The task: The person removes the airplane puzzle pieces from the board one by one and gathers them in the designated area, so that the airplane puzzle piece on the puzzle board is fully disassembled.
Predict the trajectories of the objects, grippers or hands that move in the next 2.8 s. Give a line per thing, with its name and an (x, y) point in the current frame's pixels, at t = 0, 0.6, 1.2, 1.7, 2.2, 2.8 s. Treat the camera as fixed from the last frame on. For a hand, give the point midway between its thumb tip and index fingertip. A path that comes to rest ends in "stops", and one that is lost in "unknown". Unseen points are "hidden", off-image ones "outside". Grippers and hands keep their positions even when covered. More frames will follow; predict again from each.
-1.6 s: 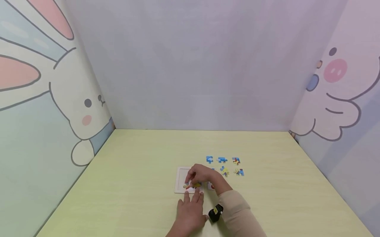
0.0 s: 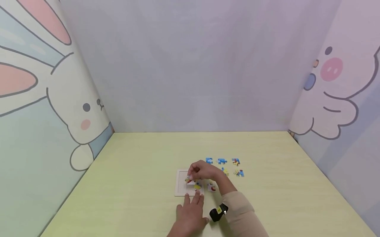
white, red and yellow puzzle piece: (191, 180) (197, 179) (210, 178) (221, 182) (228, 186) (229, 188)
right hand: (189, 180) (197, 179) (211, 179) (222, 182) (229, 184) (229, 187)

